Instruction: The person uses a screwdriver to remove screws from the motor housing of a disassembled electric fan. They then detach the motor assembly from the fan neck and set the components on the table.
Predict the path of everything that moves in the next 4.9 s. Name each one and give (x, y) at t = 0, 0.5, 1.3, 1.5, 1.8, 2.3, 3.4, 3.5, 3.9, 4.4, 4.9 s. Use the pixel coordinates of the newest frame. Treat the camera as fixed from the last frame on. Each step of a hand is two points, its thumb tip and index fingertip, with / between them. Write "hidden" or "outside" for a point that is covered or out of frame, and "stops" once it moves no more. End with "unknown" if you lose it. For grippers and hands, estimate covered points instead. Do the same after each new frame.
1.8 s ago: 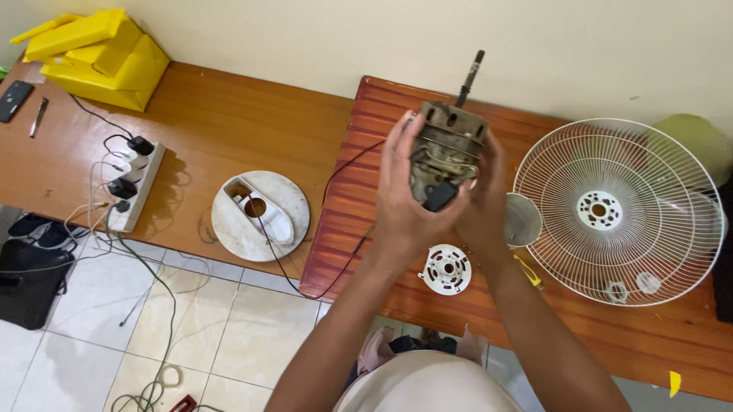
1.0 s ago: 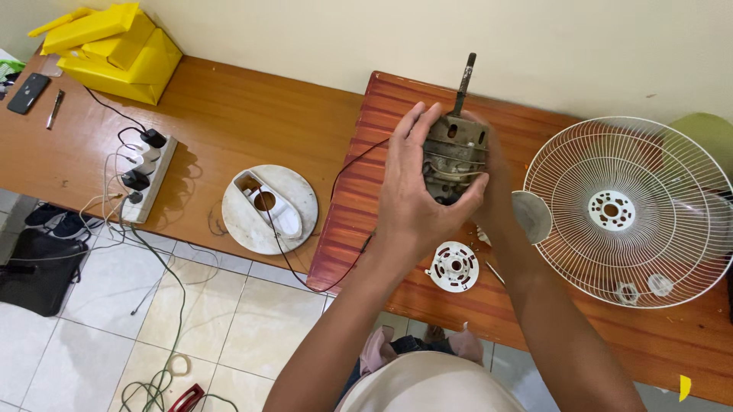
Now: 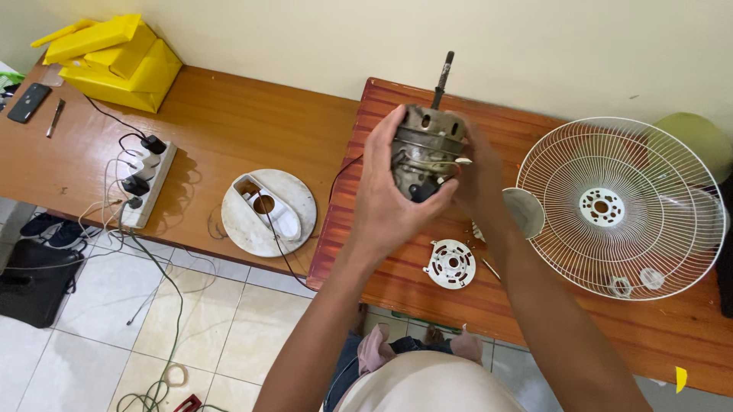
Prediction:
metal fan motor with attached white neck and cord: (428, 150) (393, 153) (355, 180) (377, 184) (417, 182) (408, 188) (439, 194) (440, 193) (447, 200) (447, 207) (441, 213)
left hand: (454, 183)/(400, 104) (405, 195)/(364, 102) (365, 228)/(322, 134) (392, 229)/(336, 145) (429, 236)/(364, 153) (450, 221)/(354, 161) (460, 221)/(400, 178) (459, 218)/(402, 177) (462, 229)/(415, 192) (446, 243)/(420, 200) (437, 251)/(415, 208)
right hand: (453, 144)/(450, 116) (418, 168)/(429, 123) (396, 185)/(403, 149) (409, 185)/(413, 143) (422, 186)/(434, 134) (431, 167)/(435, 139) (430, 169)/(433, 140) (434, 172)/(438, 139) (449, 220)/(465, 183) (433, 229)/(461, 193) (429, 232)/(451, 200)

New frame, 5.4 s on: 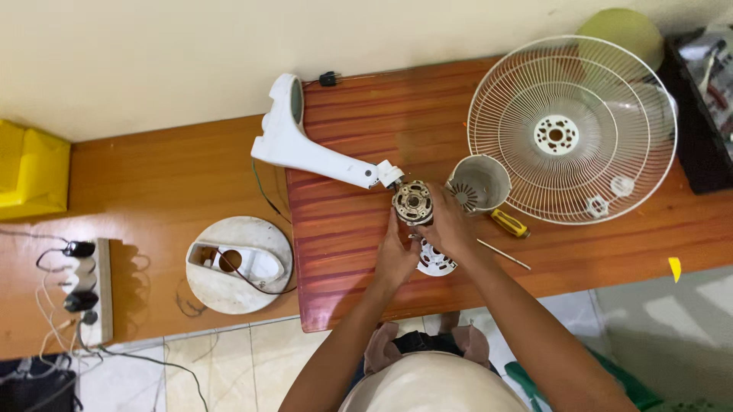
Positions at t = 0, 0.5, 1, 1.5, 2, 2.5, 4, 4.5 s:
metal fan motor with attached white neck and cord: (413, 203) (405, 205) (403, 204) (400, 201) (408, 199) (413, 192) (441, 186) (441, 186)
left hand: (415, 237)/(390, 204) (401, 231)/(393, 204) (405, 229)/(387, 203) (398, 219)/(389, 194) (411, 215)/(388, 190) (451, 186)/(435, 171) (567, 186)/(569, 173) (528, 213)/(527, 198)
right hand: (414, 226)/(425, 184) (426, 223)/(428, 195) (423, 215)/(419, 205) (445, 220)/(437, 201) (437, 218)/(432, 204) (508, 169)/(508, 157) (675, 120)/(677, 118) (724, 118)/(718, 110)

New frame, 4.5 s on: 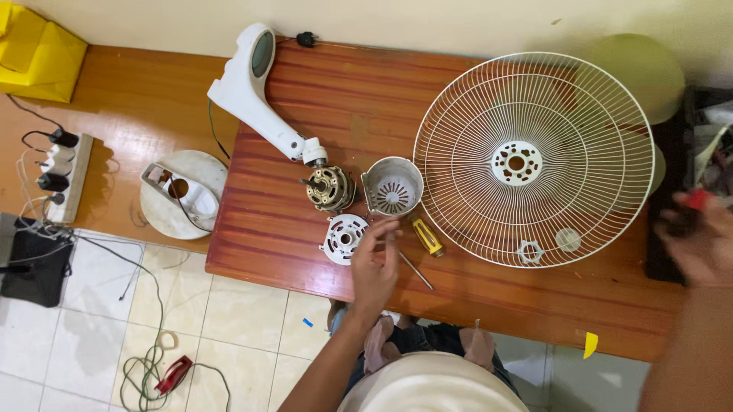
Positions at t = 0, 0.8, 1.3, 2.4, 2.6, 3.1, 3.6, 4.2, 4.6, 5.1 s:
metal fan motor with attached white neck and cord: (329, 189) (309, 216) (311, 210) (308, 204) (310, 206) (305, 206) (302, 204) (301, 203) (297, 204) (280, 209)
black-handled brush with red ferrule: (692, 204) (340, 167) (313, 177) (329, 159) (317, 168) (337, 167) (343, 162) (315, 208) (329, 195) (245, 152)
left hand: (394, 236)/(396, 221) (287, 210)/(285, 205) (291, 201)/(291, 199) (295, 195)/(295, 193) (296, 195)/(296, 194) (295, 193)/(295, 192) (293, 193)/(294, 192) (294, 193)/(296, 192) (291, 193)/(292, 192) (261, 179)/(263, 165)
right hand: (682, 199)/(685, 187) (317, 181)/(325, 172) (297, 194)/(302, 182) (313, 174)/(318, 164) (300, 182)/(305, 172) (317, 186)/(324, 178) (315, 180)/(321, 172) (298, 213)/(299, 204) (304, 196)/(309, 186) (256, 185)/(266, 172)

